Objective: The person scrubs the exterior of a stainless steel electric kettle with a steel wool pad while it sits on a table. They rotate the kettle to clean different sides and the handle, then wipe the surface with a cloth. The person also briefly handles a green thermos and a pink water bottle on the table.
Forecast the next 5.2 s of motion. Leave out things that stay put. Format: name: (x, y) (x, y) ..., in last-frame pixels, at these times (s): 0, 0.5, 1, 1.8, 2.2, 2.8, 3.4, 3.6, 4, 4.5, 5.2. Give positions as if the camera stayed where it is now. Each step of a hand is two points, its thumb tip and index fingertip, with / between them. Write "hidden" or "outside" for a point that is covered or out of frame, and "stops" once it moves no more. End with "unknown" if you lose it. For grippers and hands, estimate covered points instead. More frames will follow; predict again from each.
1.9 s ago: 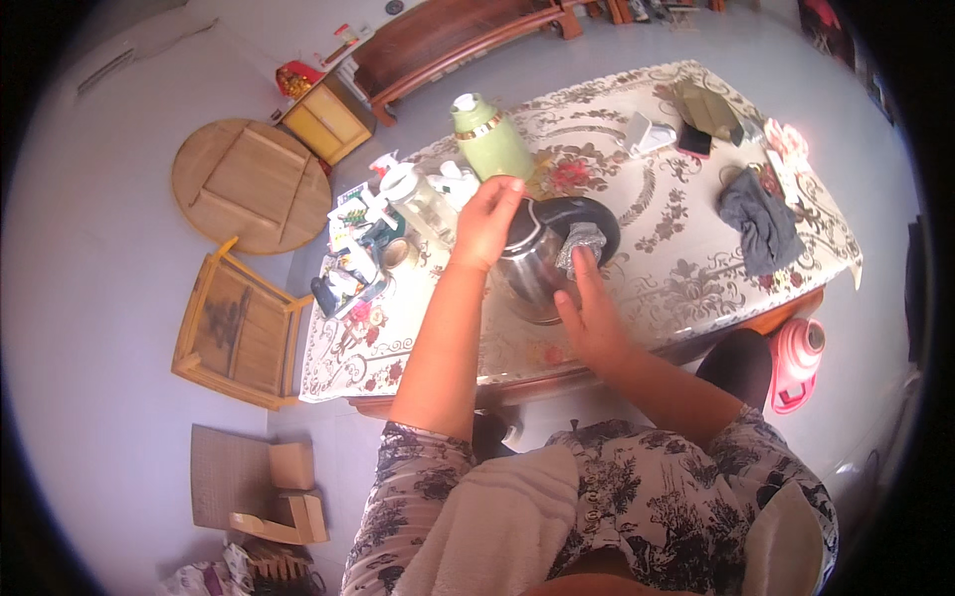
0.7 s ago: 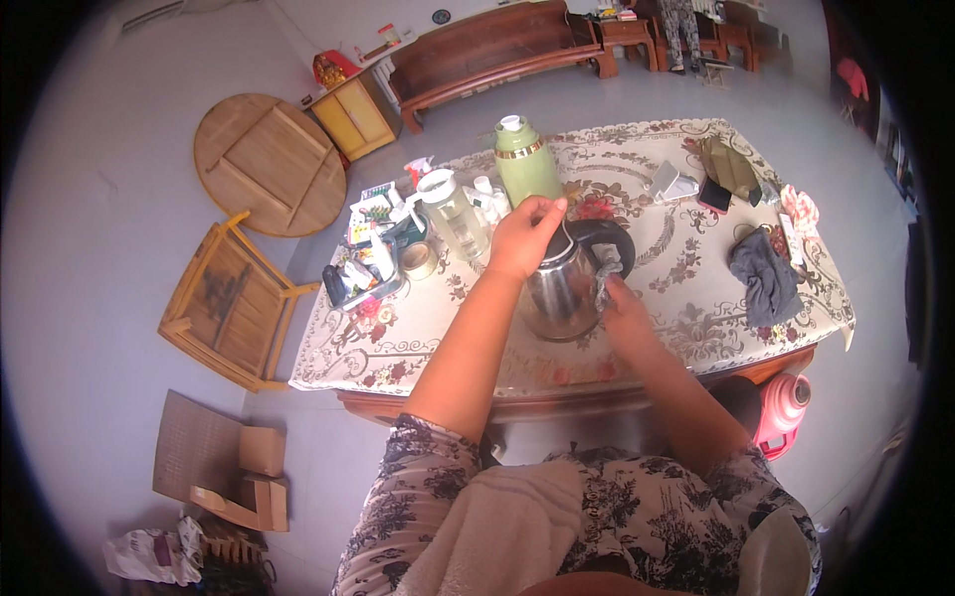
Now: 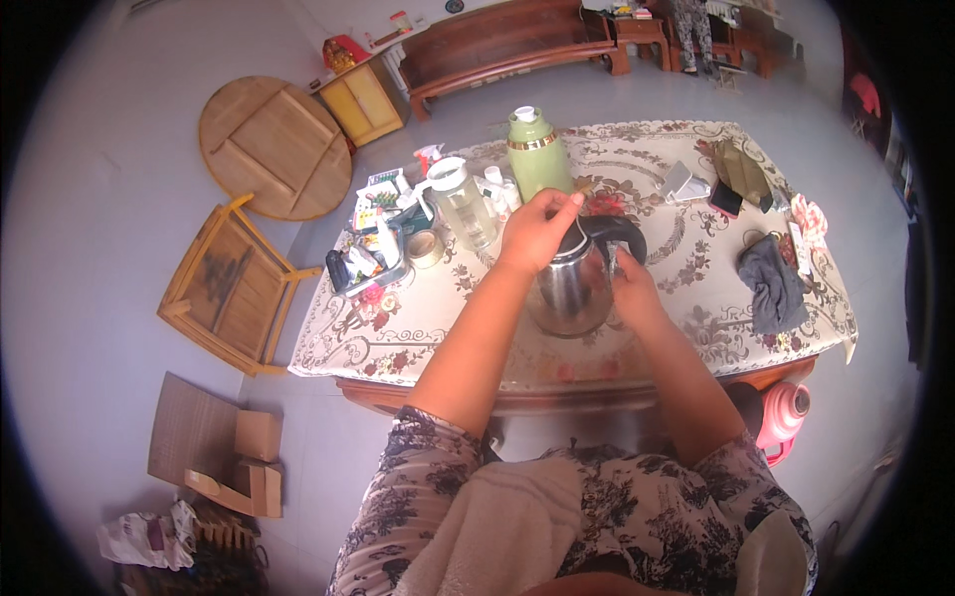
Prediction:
steel wool scrubbing pad: (615, 256) (619, 260) (622, 287) (621, 289) (620, 290) (617, 267) (615, 263) (616, 260) (605, 254) (599, 248) (583, 288)
right hand: (617, 278)/(605, 253) (618, 283)/(603, 258) (615, 321)/(623, 278) (620, 326)/(623, 287) (622, 327)/(620, 286) (617, 284)/(613, 263) (604, 311)/(615, 269) (609, 303)/(615, 266) (596, 286)/(598, 260) (597, 268)/(601, 248) (573, 301)/(583, 291)

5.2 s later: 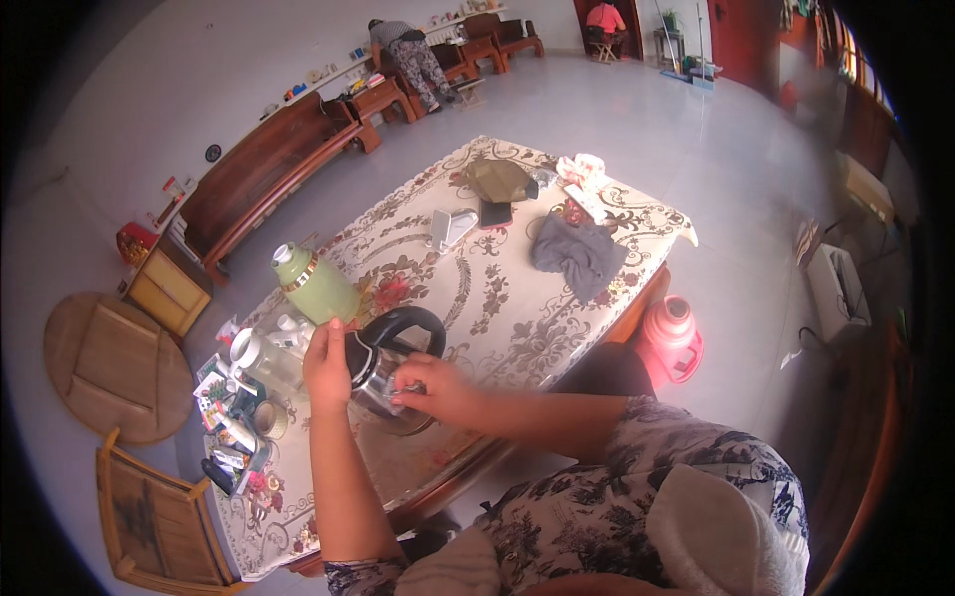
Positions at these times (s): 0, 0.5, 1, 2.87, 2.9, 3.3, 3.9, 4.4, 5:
steel wool scrubbing pad: (400, 387) (369, 365) (428, 413) (434, 381) (437, 377) (430, 360) (426, 371) (429, 370) (437, 378)
right hand: (399, 403)/(402, 390) (365, 397)/(371, 384) (439, 428)/(442, 419) (440, 394)/(441, 389) (442, 393)/(442, 387) (433, 365)/(427, 359) (449, 395)/(433, 376) (435, 375)/(431, 366) (435, 382)/(437, 372)

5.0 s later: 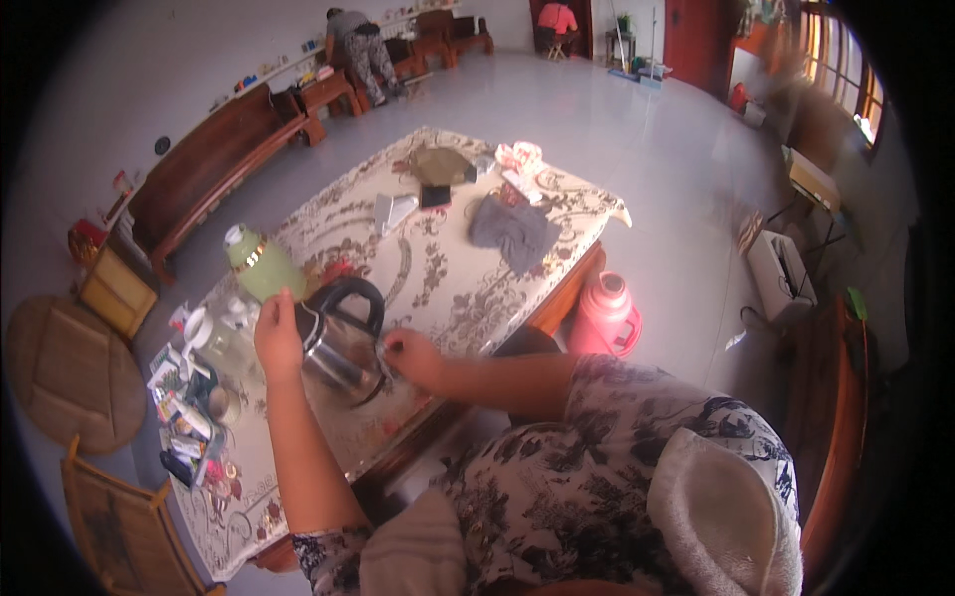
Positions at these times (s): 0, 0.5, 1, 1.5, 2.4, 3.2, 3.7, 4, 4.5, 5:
steel wool scrubbing pad: (384, 353) (391, 362) (386, 349) (379, 345) (340, 314) (347, 313) (352, 315) (358, 314) (354, 311) (345, 316)
right hand: (382, 357)/(384, 348) (386, 350)/(383, 343) (380, 343)/(377, 340) (379, 339)/(373, 332) (346, 323)/(334, 314) (324, 342)/(339, 308) (350, 375)/(363, 322) (356, 349)/(365, 314) (350, 339)/(359, 302) (345, 371)/(345, 313)

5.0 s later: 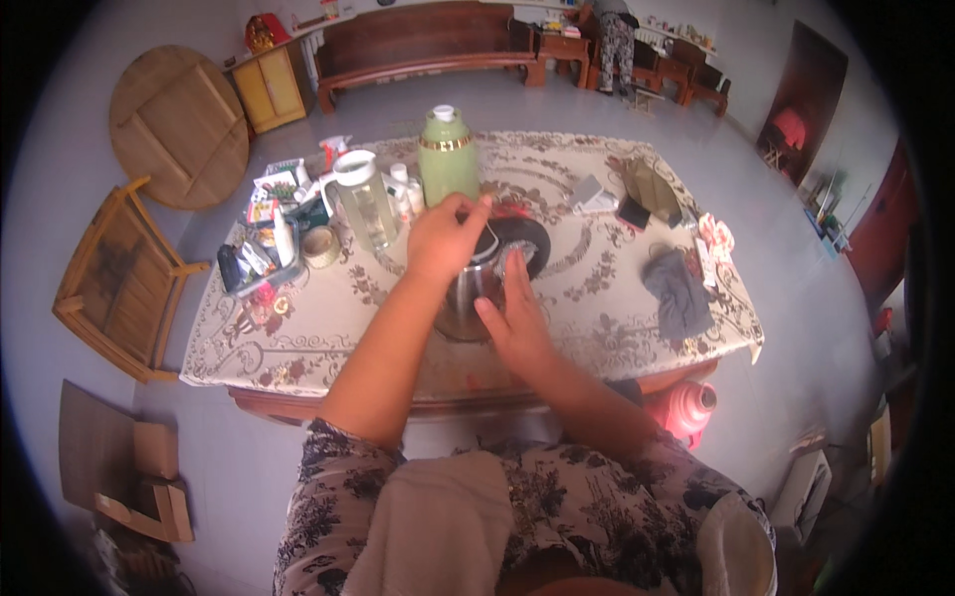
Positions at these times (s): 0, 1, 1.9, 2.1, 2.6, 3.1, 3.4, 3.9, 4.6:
steel wool scrubbing pad: (516, 256) (518, 293) (510, 217) (496, 205) (544, 245) (524, 240) (522, 253) (527, 298) (487, 262)
left hand: (486, 197)/(472, 209) (478, 193)/(461, 200) (472, 191)/(459, 201) (464, 190)/(457, 202) (470, 191)/(458, 200) (462, 197)/(457, 209) (468, 198)/(461, 208) (471, 215)/(476, 221) (469, 220)/(476, 225)
right hand: (480, 303)/(517, 253) (517, 290)/(512, 290) (520, 228)/(509, 209) (503, 243)/(496, 211) (532, 254)/(538, 233) (510, 246)/(521, 229) (507, 258)/(510, 244) (513, 303)/(523, 282) (489, 285)/(494, 237)

